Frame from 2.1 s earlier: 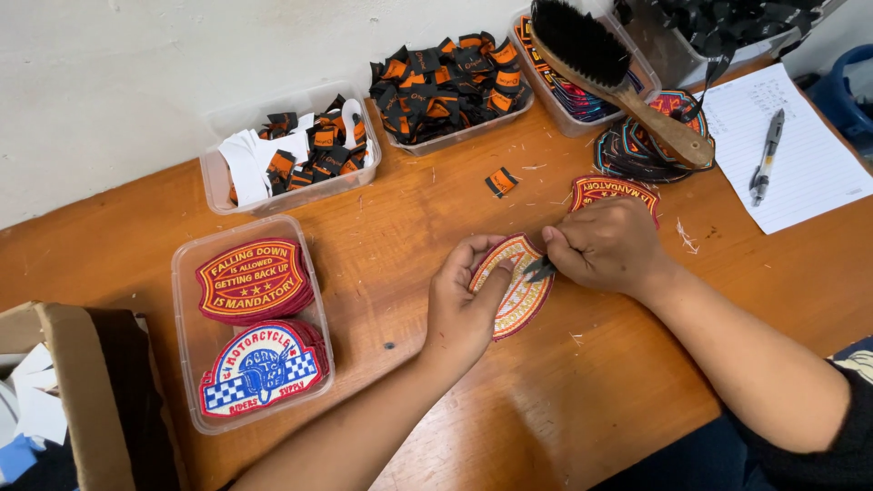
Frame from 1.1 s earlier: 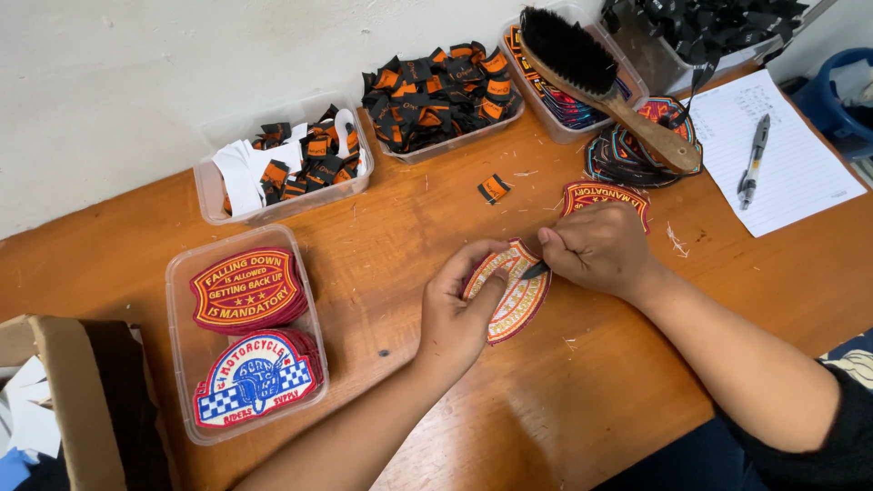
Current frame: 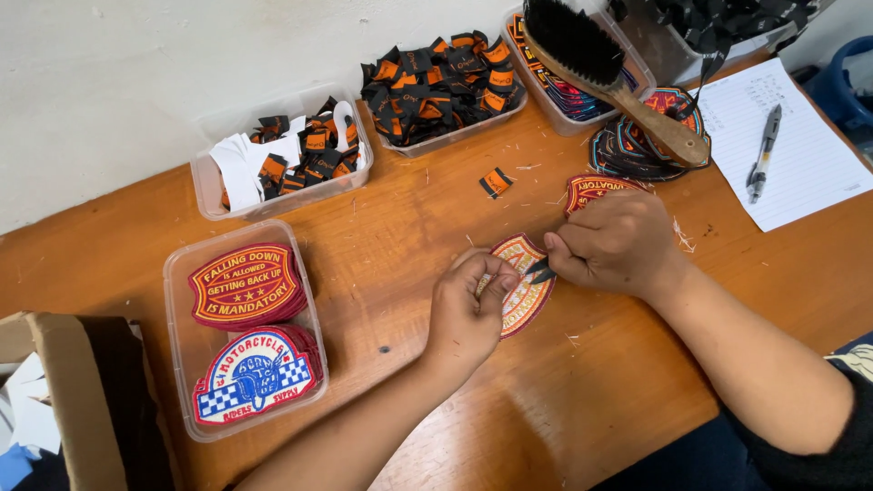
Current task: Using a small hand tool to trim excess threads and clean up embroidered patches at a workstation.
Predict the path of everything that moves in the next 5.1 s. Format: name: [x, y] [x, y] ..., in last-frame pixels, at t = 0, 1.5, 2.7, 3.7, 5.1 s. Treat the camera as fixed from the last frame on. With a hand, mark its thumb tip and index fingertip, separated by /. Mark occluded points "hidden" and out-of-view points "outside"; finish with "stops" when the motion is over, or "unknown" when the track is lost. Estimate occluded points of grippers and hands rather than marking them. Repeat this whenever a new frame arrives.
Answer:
red and yellow embroidered patch: [513, 285] [504, 283] [505, 277] [496, 261] [496, 261]
black thread snips: [546, 270] [534, 272] [534, 263] [538, 247] [535, 245]
left hand: [511, 273]/[512, 281] [504, 271]/[507, 282] [497, 268]/[501, 278] [509, 268]/[473, 285] [511, 272]/[478, 279]

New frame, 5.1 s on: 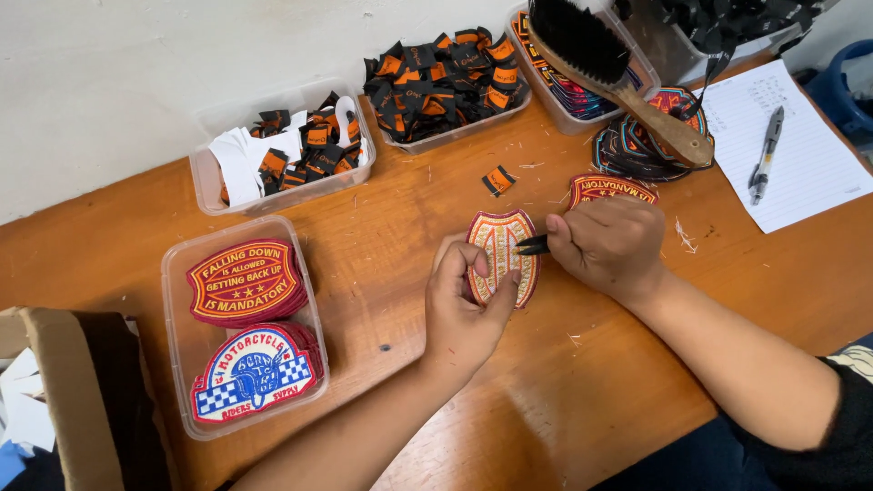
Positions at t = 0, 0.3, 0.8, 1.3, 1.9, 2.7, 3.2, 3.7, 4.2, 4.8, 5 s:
red and yellow embroidered patch: [501, 259] [503, 261] [507, 264] [504, 261] [503, 262] [505, 263] [504, 258] [501, 241] [493, 247] [492, 257] [501, 254]
black thread snips: [539, 244] [539, 248] [534, 255] [541, 249] [538, 251] [551, 235] [572, 234] [566, 229] [558, 224] [546, 232] [548, 219]
left hand: [515, 271]/[482, 278] [518, 273]/[486, 278] [520, 277]/[492, 278] [517, 273]/[487, 276] [516, 272]/[487, 276] [520, 274]/[495, 270] [520, 272]/[504, 259] [504, 255]/[502, 252] [495, 261]/[492, 261] [490, 265]/[487, 263] [488, 255]/[484, 248]
right hand: [552, 214]/[579, 242] [549, 216]/[578, 244] [544, 222]/[571, 250] [550, 215]/[583, 243] [548, 219]/[579, 245] [566, 197]/[592, 245] [529, 248]/[538, 257] [525, 250]/[542, 262] [522, 243]/[537, 257] [550, 238]/[543, 213] [551, 223]/[547, 215]

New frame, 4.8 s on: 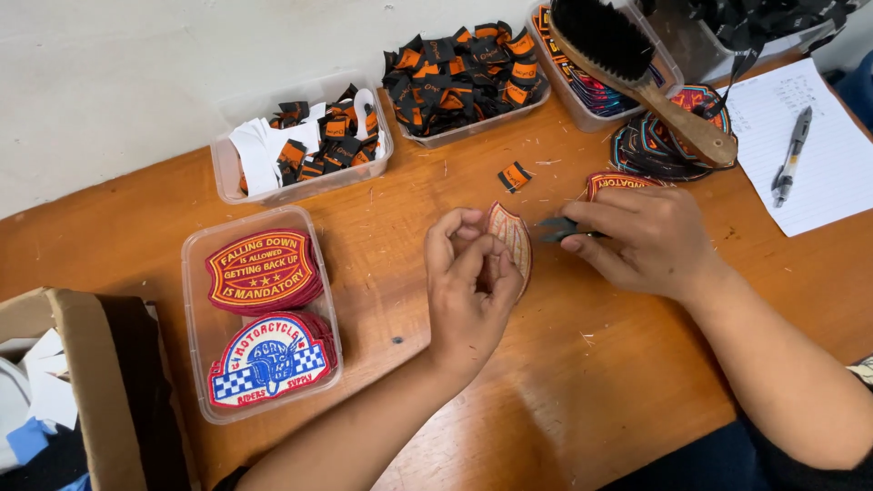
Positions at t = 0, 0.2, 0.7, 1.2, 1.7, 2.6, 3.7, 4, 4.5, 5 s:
red and yellow embroidered patch: [506, 252] [515, 249] [527, 244] [533, 257] [502, 252] [517, 268] stops
black thread snips: [561, 229] [563, 216] [599, 200] [596, 203] [579, 217] [551, 256] [556, 251] [549, 255] [560, 248] [556, 253]
left hand: [504, 261]/[500, 258] [501, 251]/[497, 243] [503, 245]/[511, 226] [554, 276]/[537, 215] [526, 258]/[482, 234] [541, 276]/[515, 249] stops
right hand: [565, 235]/[558, 209] [566, 220]/[562, 212] [555, 227]/[584, 209] [548, 228]/[584, 222] [604, 218]/[567, 233] [559, 232]/[578, 257] [569, 221]/[590, 261] [563, 228]/[582, 263] [572, 219]/[592, 259] [570, 226]/[585, 258]

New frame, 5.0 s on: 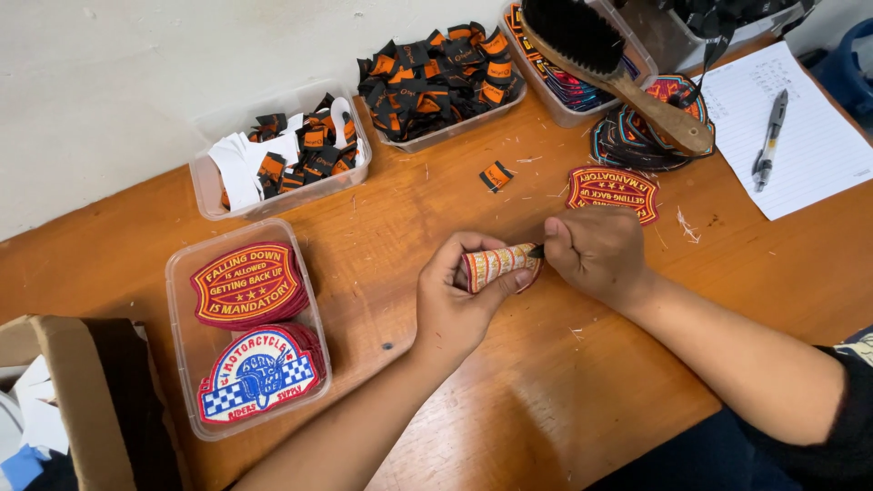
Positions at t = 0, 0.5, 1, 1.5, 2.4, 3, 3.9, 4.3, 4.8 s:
black thread snips: [540, 251] [531, 255] [528, 255] [545, 242] [525, 256] [524, 258] [524, 260] [524, 262] [533, 253]
right hand: [551, 223]/[570, 254] [539, 232]/[561, 247] [536, 229]/[560, 245] [559, 212]/[573, 246] [534, 235]/[559, 248] [531, 236]/[555, 247] [533, 239]/[561, 251] [531, 240]/[560, 251] [539, 230]/[564, 248]

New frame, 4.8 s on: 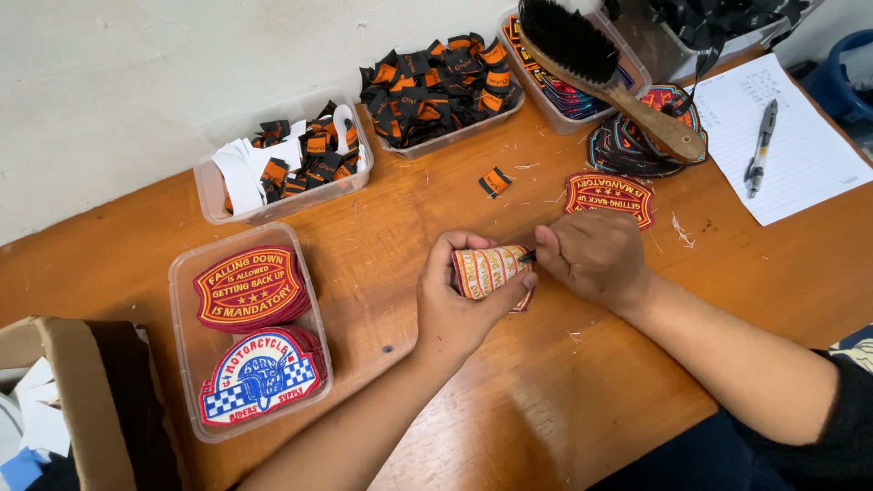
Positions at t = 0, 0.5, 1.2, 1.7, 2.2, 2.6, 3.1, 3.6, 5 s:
red and yellow embroidered patch: [492, 271] [494, 278] [491, 276] [492, 275] [496, 270] [504, 268] [497, 259] [498, 259] [488, 254]
black thread snips: [531, 256] [525, 265] [521, 268] [524, 270] [571, 212] [581, 208] [585, 221] [552, 268] hidden
left hand: [530, 282]/[484, 251] [483, 250]/[491, 248] [490, 254]/[486, 250] [489, 253]/[485, 248] [474, 253]/[485, 240] [490, 248]/[494, 231] [481, 248]/[487, 225] [507, 266]/[491, 219] [478, 252]/[457, 209]
right hand: [537, 233]/[562, 252] [532, 242]/[558, 257] [527, 244]/[553, 258] [529, 245]/[557, 261] [538, 203]/[551, 221] [534, 211]/[566, 210] [523, 224]/[568, 226] [505, 248]/[537, 264] [502, 283]/[559, 245]

